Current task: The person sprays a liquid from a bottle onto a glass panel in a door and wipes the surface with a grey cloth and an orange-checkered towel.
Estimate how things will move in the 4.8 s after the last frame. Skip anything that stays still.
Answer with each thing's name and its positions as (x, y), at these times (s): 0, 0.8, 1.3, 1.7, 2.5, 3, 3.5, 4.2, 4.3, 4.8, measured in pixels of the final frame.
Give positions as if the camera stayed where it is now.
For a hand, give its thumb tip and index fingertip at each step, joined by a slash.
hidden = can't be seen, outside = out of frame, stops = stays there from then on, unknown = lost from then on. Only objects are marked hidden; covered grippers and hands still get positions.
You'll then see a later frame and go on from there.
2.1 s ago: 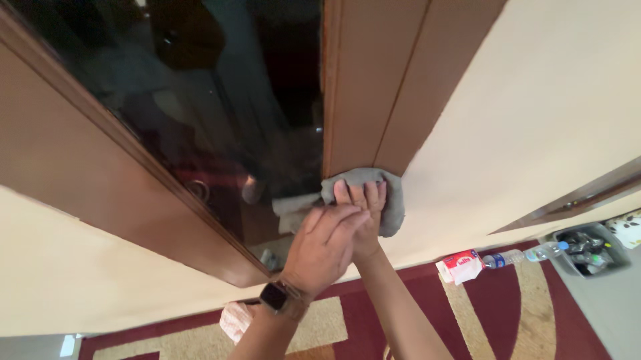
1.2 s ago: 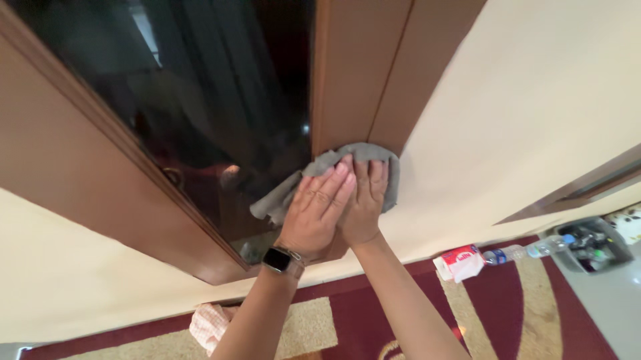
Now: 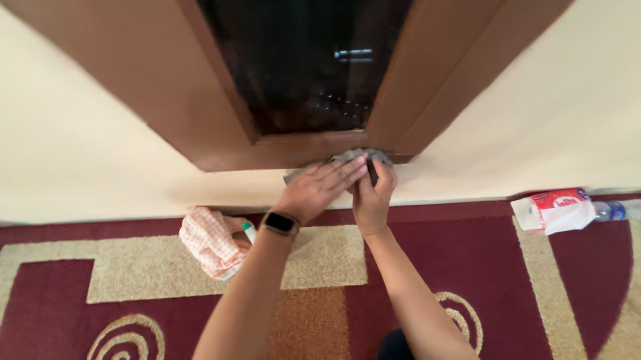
grey cloth: (353, 164) (360, 152) (251, 182) (256, 228) (284, 243) (269, 240) stops
orange-checkered towel: (212, 242) (212, 242) (212, 242) (212, 240) (225, 229) (192, 206) (169, 201) outside outside hidden
left hand: (338, 187)/(360, 166) (340, 179)/(365, 145) (262, 206)/(254, 173) (228, 259)/(225, 245) (192, 219)/(193, 220) (141, 208)/(121, 165) (11, 93)/(51, 143) unknown
right hand: (358, 174)/(360, 160) (381, 159)/(375, 150) (274, 181)/(260, 166) (282, 212)/(271, 204) (290, 217)/(292, 205) (200, 181)/(198, 179) (224, 128)/(202, 106) unknown

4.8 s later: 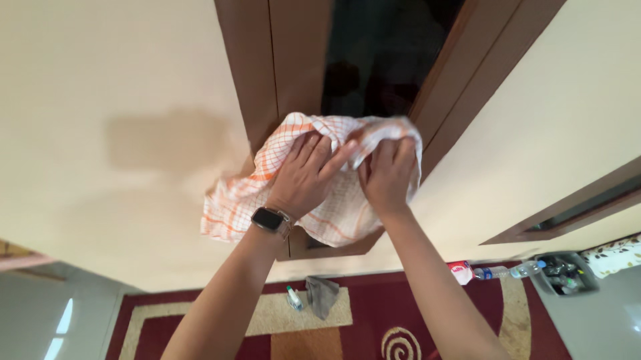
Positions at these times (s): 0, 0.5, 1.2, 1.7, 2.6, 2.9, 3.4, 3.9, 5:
orange-checkered towel: (320, 180) (371, 107) (357, 128) (404, 105) (381, 66) (373, 138) (363, 94) (359, 78) (356, 86)
left hand: (332, 165)/(350, 137) (376, 76)/(382, 23) (369, 94)/(374, 60) (368, 80)/(359, 29) (323, 150)/(313, 121) (337, 161)/(332, 135) (314, 126)/(308, 97) (305, 144)/(301, 115) (303, 163)/(289, 149)
right hand: (363, 155)/(384, 135) (382, 60)/(415, 17) (380, 93)/(378, 79) (438, 45)/(451, 2) outside (338, 112)/(353, 82) (322, 72)/(328, 34) (334, 42)/outside (328, 29)/outside

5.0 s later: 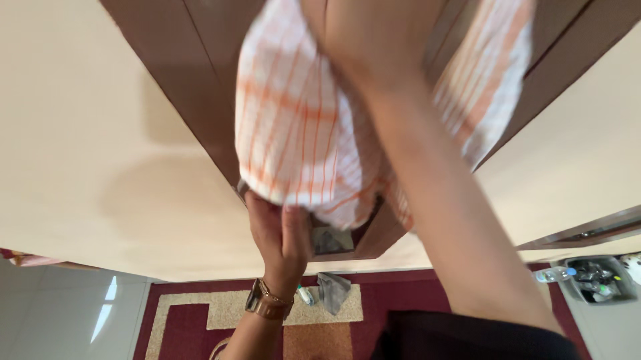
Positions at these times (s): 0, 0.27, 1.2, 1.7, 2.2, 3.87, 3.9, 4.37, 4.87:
orange-checkered towel: (351, 110) (335, 204) (336, 237) (331, 144) (348, 217) (334, 238) (331, 243) (333, 253) (333, 252)
left hand: (290, 202)/(277, 183) (274, 219)/(269, 201) (301, 255)/(301, 232) (301, 240)/(293, 223) (295, 299)/(284, 282) (327, 279)/(329, 269) (328, 279)/(330, 269) (323, 285)/(325, 276) (336, 285)/(337, 279)
right hand: (313, 46)/outside (310, 185)/(307, 164) (328, 210)/(327, 196) (321, 95)/(322, 71) (334, 212)/(326, 197) (327, 207)/(333, 194) (325, 215)/(329, 204) (324, 236)/(320, 228) unknown

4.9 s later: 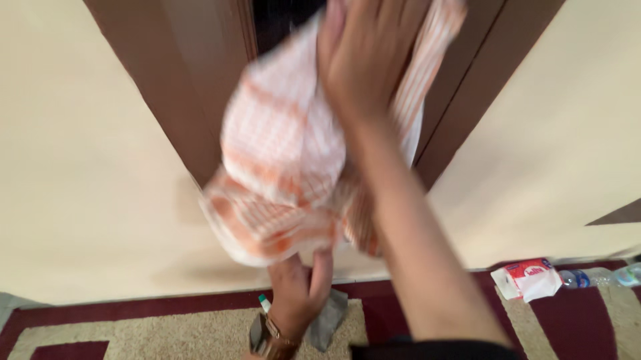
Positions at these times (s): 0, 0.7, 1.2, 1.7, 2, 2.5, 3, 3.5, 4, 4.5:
orange-checkered towel: (322, 191) (323, 178) (327, 214) (326, 148) (330, 218) (327, 222) (316, 190) (261, 107) (279, 218) (269, 183)
left hand: (328, 236)/(331, 223) (317, 172)/(321, 151) (318, 223)/(322, 197) (319, 154)/(316, 125) (322, 229)/(329, 207) (315, 234)/(315, 219) (311, 192)/(311, 169) (254, 65)/(232, 16) (277, 226)/(270, 208) (265, 186)/(247, 165)

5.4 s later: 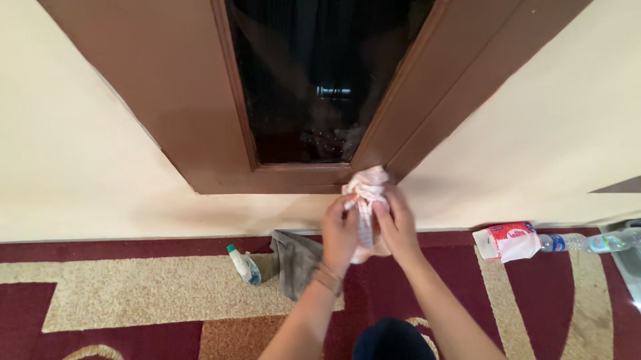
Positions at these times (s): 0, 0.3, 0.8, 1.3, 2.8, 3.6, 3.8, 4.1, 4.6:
orange-checkered towel: (367, 208) (385, 217) (383, 193) (414, 176) outside hidden hidden hidden hidden
left hand: (358, 208)/(355, 196) (339, 227)/(340, 219) (278, 289)/(258, 291) (302, 286)/(309, 265) outside unknown
right hand: (371, 207)/(378, 187) (399, 189)/(416, 166) (360, 186)/(362, 180) (385, 171)/(400, 156) outside unknown

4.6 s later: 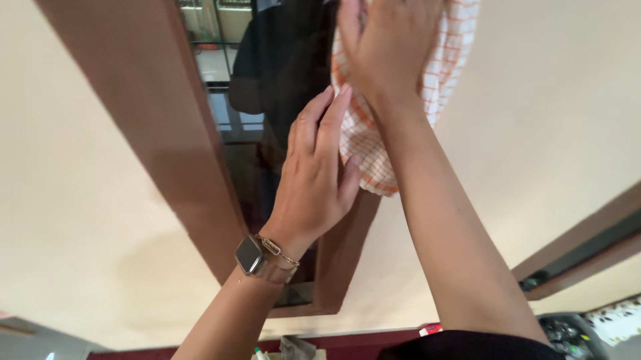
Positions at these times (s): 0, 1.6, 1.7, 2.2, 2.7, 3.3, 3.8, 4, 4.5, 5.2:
orange-checkered towel: (396, 85) (262, 125) (261, 132) (259, 201) (301, 123) (364, 93) (408, 124) (359, 174) (344, 280) (334, 314)
left hand: (351, 160)/(344, 90) (224, 200)/(214, 160) (223, 199)/(214, 158) (253, 241)/(246, 200) (250, 84)/(253, 52) (367, 82)/(383, 38) unknown
right hand: (365, 39)/outside (225, 56)/(252, 25) (227, 59)/(254, 27) (253, 200)/(261, 174) (282, 67)/(293, 39) (401, 119)/(403, 96) (430, 68)/(443, 50) (366, 170)/(374, 163) (349, 279)/(346, 278) (339, 315)/(338, 313)

